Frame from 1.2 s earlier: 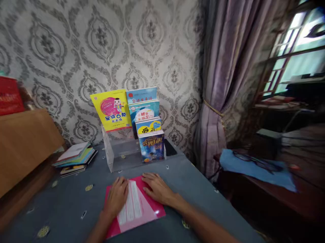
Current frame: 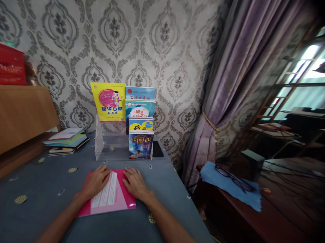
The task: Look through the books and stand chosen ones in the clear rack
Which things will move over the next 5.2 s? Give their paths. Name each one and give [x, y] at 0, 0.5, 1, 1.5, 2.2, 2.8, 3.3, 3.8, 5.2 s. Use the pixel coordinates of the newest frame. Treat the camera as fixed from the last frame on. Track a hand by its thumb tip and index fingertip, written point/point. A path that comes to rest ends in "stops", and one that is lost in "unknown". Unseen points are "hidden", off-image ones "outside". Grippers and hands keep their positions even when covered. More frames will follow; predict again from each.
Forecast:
pink book: [108, 191] [108, 189] [108, 189] [108, 189] [108, 181] stops
left hand: [109, 174]/[112, 173] [109, 174]/[113, 172] [108, 176]/[111, 175] [108, 176]/[112, 173] [124, 167]/[128, 167] [123, 167]/[131, 166] [124, 170]/[131, 168] [124, 174]/[131, 175] [123, 194]/[134, 198]
right hand: [123, 179]/[122, 173] [122, 179]/[121, 172] [123, 178]/[122, 173] [128, 180]/[125, 176] [130, 173]/[127, 165] [133, 172]/[130, 162] [133, 172]/[130, 161] [134, 172]/[130, 163] [129, 181]/[125, 175]

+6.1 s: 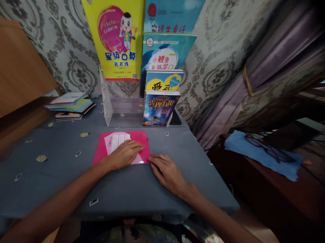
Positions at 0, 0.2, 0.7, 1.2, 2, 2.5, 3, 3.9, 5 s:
left hand: [137, 152]/[145, 151] [129, 142]/[133, 138] [127, 141]/[131, 136] [102, 137]/[109, 135] [98, 137]/[106, 137] [97, 142]/[105, 140] [89, 160]/[100, 155] [83, 170]/[95, 166] [83, 170]/[94, 166]
right hand: [152, 164]/[144, 160] [152, 163]/[146, 161] [131, 143]/[129, 135] [132, 143]/[130, 136] [133, 143]/[131, 136] [133, 143]/[130, 136] [132, 143]/[130, 136] [106, 169]/[103, 163] [127, 175]/[123, 167]

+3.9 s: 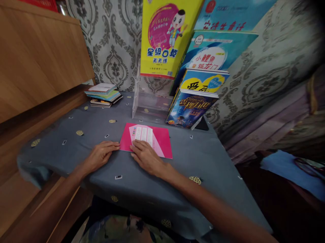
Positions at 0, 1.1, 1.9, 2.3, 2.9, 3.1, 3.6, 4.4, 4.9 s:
left hand: [112, 149]/[121, 149] [112, 149]/[121, 149] [135, 128]/[138, 126] [131, 142]/[124, 144] [155, 132]/[159, 132] [158, 128]/[163, 129] [157, 129]/[163, 127] [156, 133]/[163, 134] [155, 146]/[163, 149]
right hand: [131, 154]/[128, 149] [149, 164]/[146, 156] [163, 163]/[159, 156] [164, 146]/[163, 142] [161, 139]/[159, 133] stops

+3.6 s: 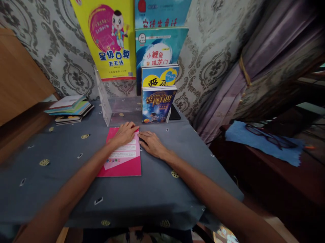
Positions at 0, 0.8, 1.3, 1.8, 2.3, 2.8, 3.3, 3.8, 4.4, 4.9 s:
left hand: [133, 132]/[140, 128] [132, 137]/[140, 136] [132, 152]/[141, 152] [129, 176]/[141, 178] [120, 180]/[133, 179] [93, 178]/[107, 174] [108, 143]/[113, 139] [112, 132]/[117, 130] stops
right hand: [139, 142]/[136, 136] [140, 140]/[135, 136] [140, 140]/[135, 137] [139, 142]/[135, 137] [134, 154]/[135, 140] [134, 154]/[134, 140] [134, 155]/[134, 140] [132, 152]/[132, 139] [117, 141]/[120, 131] [129, 140]/[131, 130]

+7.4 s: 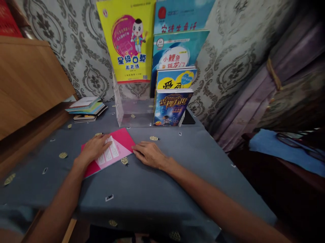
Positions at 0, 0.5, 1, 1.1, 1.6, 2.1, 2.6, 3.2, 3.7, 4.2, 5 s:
pink book: [107, 150] [116, 158] [121, 148] [121, 147] [120, 146] [119, 147] [120, 148] [121, 148] [120, 148] [120, 148] [112, 161]
left hand: [110, 141]/[110, 136] [113, 143]/[108, 143] [115, 137]/[112, 141] [115, 137]/[113, 140] [128, 151]/[135, 148] [133, 170]/[136, 163] [133, 171]/[135, 163] [129, 167]/[134, 163] [133, 171]/[135, 164] [103, 177]/[110, 167] [119, 200]/[128, 188]
right hand: [134, 151]/[132, 152] [134, 147]/[134, 145] [135, 137]/[131, 133] [135, 136]/[131, 132] [135, 135]/[131, 130] [135, 140]/[132, 138] [142, 168]/[130, 156] [143, 164]/[133, 154] [141, 168]/[131, 162] [138, 172]/[131, 166] [145, 158]/[136, 151]

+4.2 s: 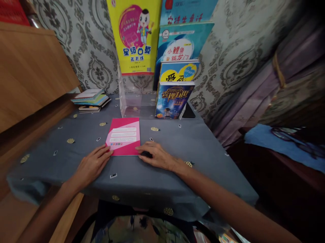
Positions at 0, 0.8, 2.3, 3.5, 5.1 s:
pink book: [124, 135] [117, 145] [122, 135] [121, 132] [136, 163]
left hand: [109, 159]/[114, 152] [123, 177]/[131, 168] [129, 155]/[134, 151] [143, 140]/[139, 138] [119, 148]/[124, 142]
right hand: [140, 156]/[134, 151] [146, 145]/[138, 139] [146, 138]/[140, 133] [149, 138]/[142, 134] [160, 189]/[152, 171]

